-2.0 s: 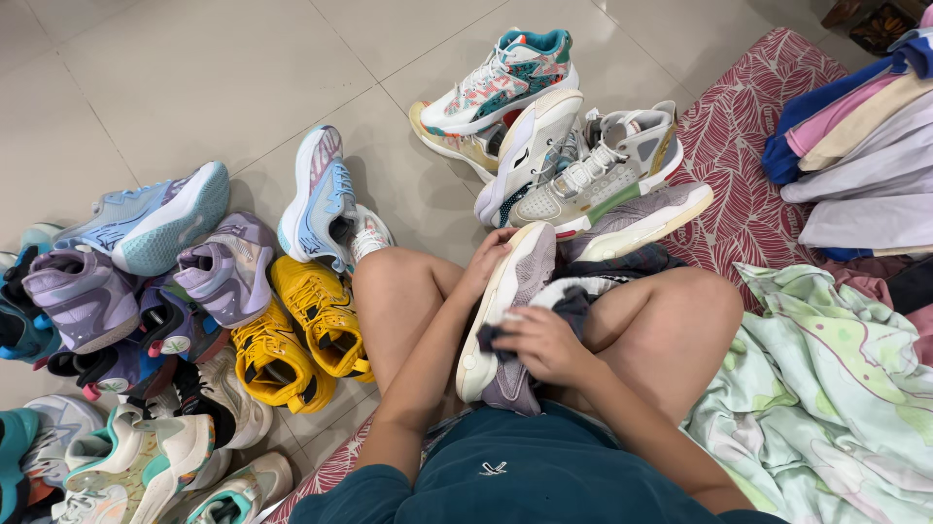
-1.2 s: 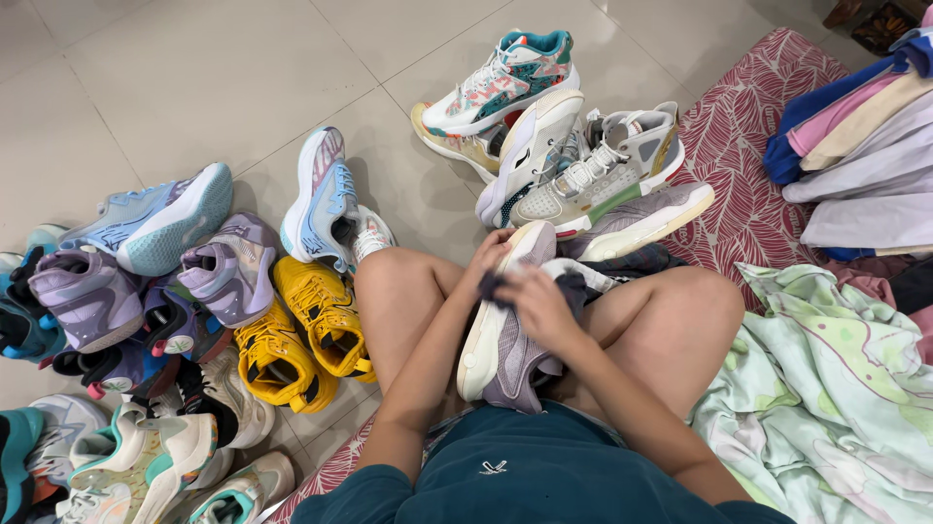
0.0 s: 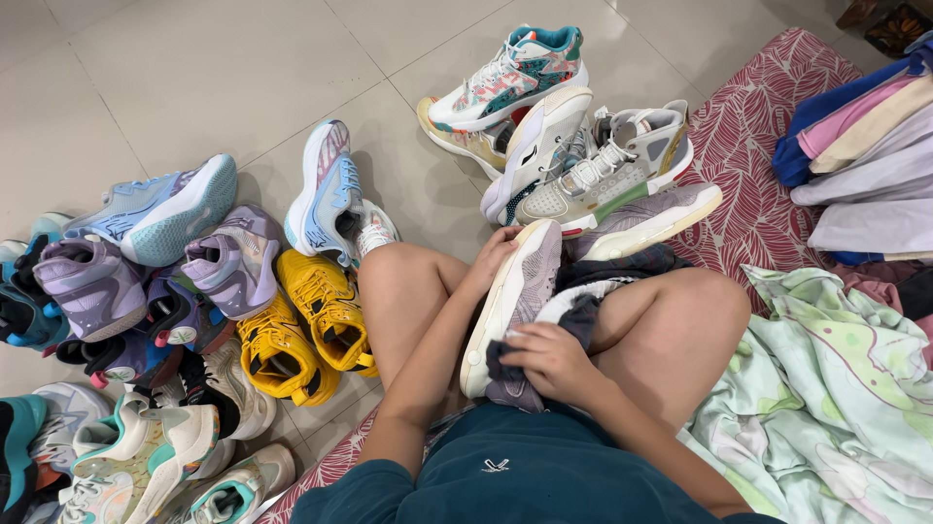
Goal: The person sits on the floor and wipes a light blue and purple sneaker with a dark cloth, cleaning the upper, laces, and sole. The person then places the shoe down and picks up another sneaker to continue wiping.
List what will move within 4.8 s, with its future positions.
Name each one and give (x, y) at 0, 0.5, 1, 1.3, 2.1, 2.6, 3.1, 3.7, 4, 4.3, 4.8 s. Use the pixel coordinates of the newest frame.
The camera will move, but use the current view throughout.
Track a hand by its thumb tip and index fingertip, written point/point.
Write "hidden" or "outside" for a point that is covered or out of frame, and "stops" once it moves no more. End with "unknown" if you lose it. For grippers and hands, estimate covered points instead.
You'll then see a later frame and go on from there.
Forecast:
lavender sneaker with cream sole: (513, 309) (512, 312) (512, 301) (513, 304) (518, 305) (514, 301) (580, 102) (575, 95) (561, 113) stops
dark wiping cloth: (566, 317) (525, 237) (565, 309) (565, 316) (566, 329) (592, 318) (564, 319) (553, 327) (550, 331) (547, 324) (544, 323)
light blue and purple sneaker: (325, 195) (325, 195) (325, 195) (325, 195) (325, 195) (325, 195) (325, 195) (325, 195) (325, 195) (319, 177) (314, 176)
left hand: (514, 242)/(525, 229) (507, 237)/(518, 224) (511, 240)/(522, 229) (511, 239)/(522, 228) (515, 241)/(523, 238) (505, 310)/(496, 286) (552, 150)/(530, 85) (537, 156)/(533, 132) (378, 201)/(355, 172) (338, 210)/(308, 187) (305, 210)/(295, 205)
right hand: (529, 365)/(508, 358) (537, 267)/(526, 236) (519, 350)/(488, 340) (541, 367)/(509, 374) (524, 384)/(501, 378) (629, 326)/(615, 314) (592, 307)/(583, 295) (568, 315)/(556, 305) (562, 317)/(550, 306) (559, 312)/(546, 303) (554, 310)/(541, 301)

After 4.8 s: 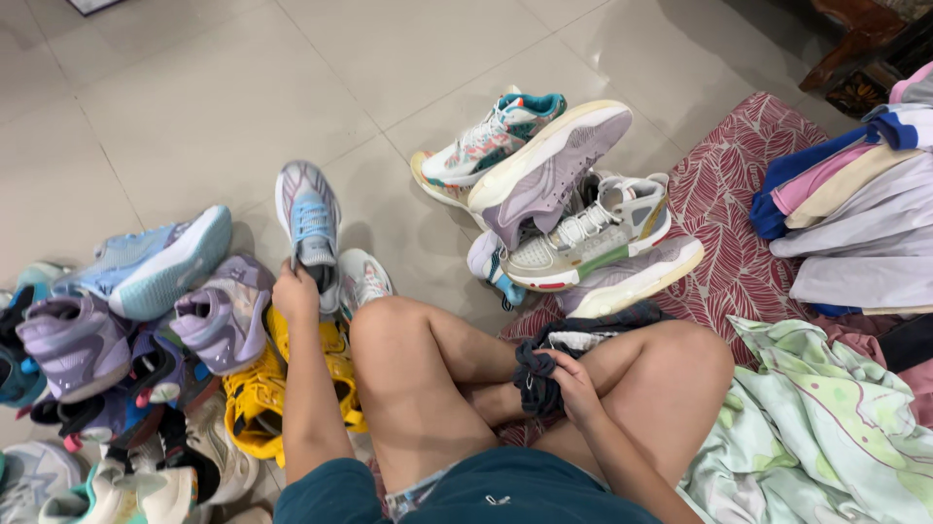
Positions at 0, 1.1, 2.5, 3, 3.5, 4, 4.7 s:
dark wiping cloth: (536, 378) (564, 355) (601, 372) (558, 354) (597, 368) (568, 345) (574, 359)
light blue and purple sneaker: (309, 233) (517, 389) (517, 372) stops
left hand: (298, 263)/(289, 257) (487, 401)/(488, 363) (517, 284)/(528, 289) (510, 294)/(513, 288) (516, 289)/(524, 291) (512, 289)/(522, 293) (490, 283)/(522, 289)
right hand: (545, 365)/(533, 356) (558, 300)/(542, 280) (561, 370)/(546, 341) (516, 299)/(505, 285) (560, 365)/(551, 343) (551, 283)/(529, 262) (568, 312)/(544, 305)

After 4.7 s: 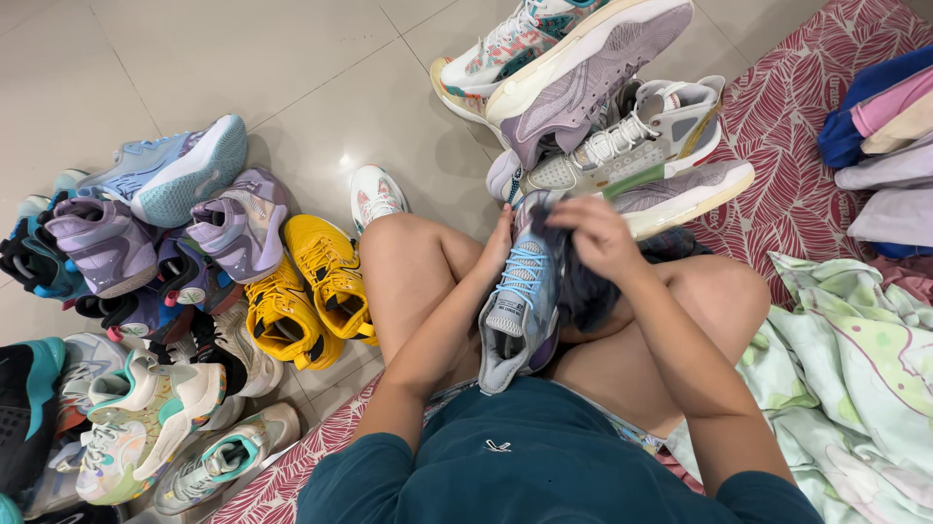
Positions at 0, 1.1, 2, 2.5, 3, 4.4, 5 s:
right hand: (582, 230)/(556, 220) (538, 248)/(518, 236) (546, 248)/(528, 233) (575, 198)/(567, 184) (538, 227)/(525, 212) (568, 220)/(559, 204) (553, 212)/(547, 193)

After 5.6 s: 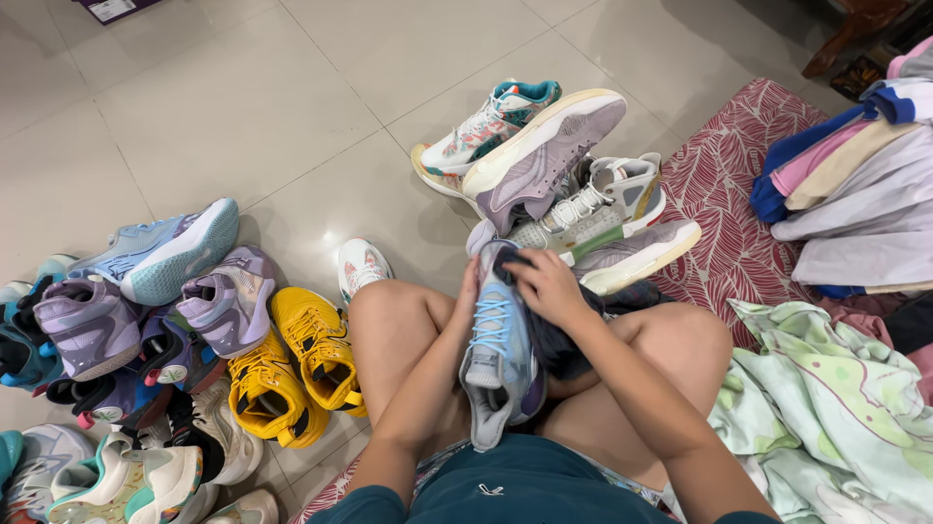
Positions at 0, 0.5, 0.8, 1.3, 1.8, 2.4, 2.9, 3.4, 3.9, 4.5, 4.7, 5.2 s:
dark wiping cloth: (554, 338) (554, 348) (552, 332) (555, 342) (562, 316) (557, 321) (552, 340) (559, 322) (548, 333) (558, 345) (553, 338) (558, 320)
left hand: (475, 256)/(498, 254) (495, 256)/(513, 269) (490, 259)/(509, 264) (494, 255)/(509, 271) (494, 258)/(514, 269) (493, 260)/(514, 271) (491, 257)/(508, 261) (495, 259)/(516, 269) (488, 261)/(505, 264) (490, 261)/(506, 271) stops
right hand: (520, 283)/(507, 266) (510, 313)/(495, 297) (518, 275)/(506, 261) (515, 300)/(503, 286) (546, 255)/(541, 241) (540, 256)/(532, 242) (507, 292)/(495, 277) (539, 260)/(534, 245) (510, 272)/(500, 259) (516, 307)/(506, 295) (504, 289)/(495, 275) (538, 250)/(534, 236)

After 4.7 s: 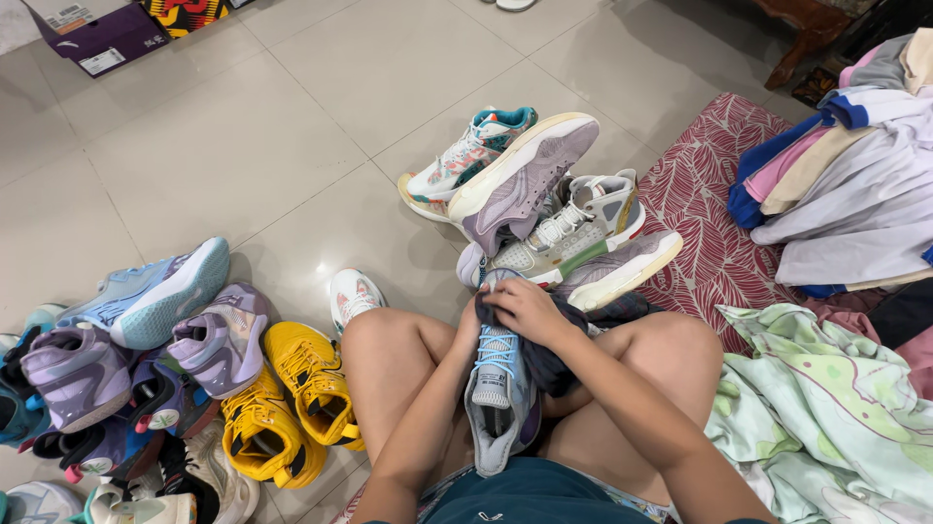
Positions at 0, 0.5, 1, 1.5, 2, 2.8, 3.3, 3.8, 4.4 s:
dark wiping cloth: (548, 360) (552, 341) (543, 349) (526, 353) (559, 313) (545, 323) (549, 322) (545, 353) (537, 313)
left hand: (483, 283)/(500, 290) (485, 283)/(504, 295) (484, 284)/(502, 294) (483, 288)/(488, 277) (443, 292)/(478, 321) (484, 263)/(483, 267) stops
right hand: (497, 313)/(487, 300) (527, 272)/(523, 259) (511, 281)/(505, 266) (503, 315)/(495, 290) (575, 263)/(577, 235) (530, 278)/(528, 242) (489, 330)/(469, 327) (506, 314)/(488, 301) (535, 278)/(527, 255)

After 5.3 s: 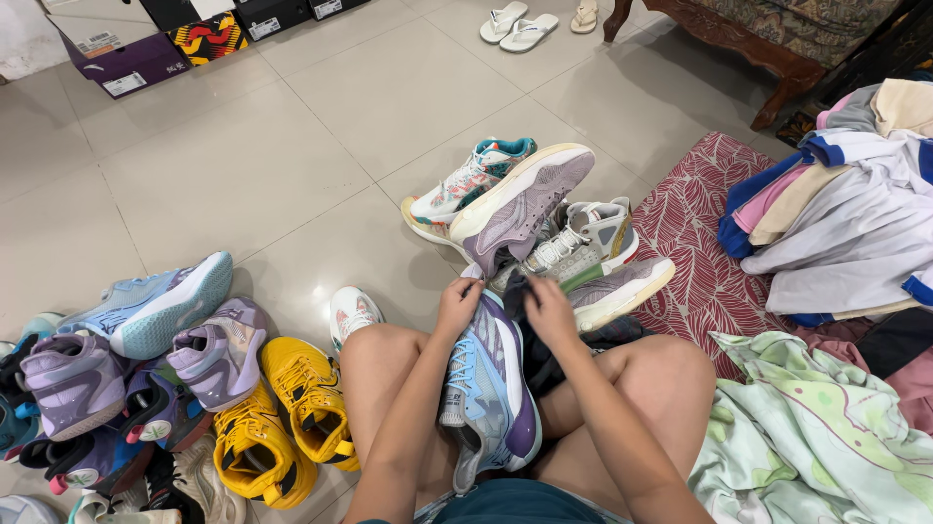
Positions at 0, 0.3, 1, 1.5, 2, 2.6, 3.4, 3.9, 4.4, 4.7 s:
dark wiping cloth: (534, 344) (547, 345) (558, 339) (529, 351) (549, 340) (549, 345) (555, 338) (536, 351) (552, 340) (536, 344)
right hand: (527, 295)/(528, 278) (484, 372)/(467, 354) (506, 339)/(487, 327) (512, 308)/(499, 296) (485, 346)/(470, 339) (491, 368)/(471, 359) (494, 361)/(477, 346) (518, 306)/(509, 292) (485, 341)/(472, 332) (529, 301)/(518, 287)

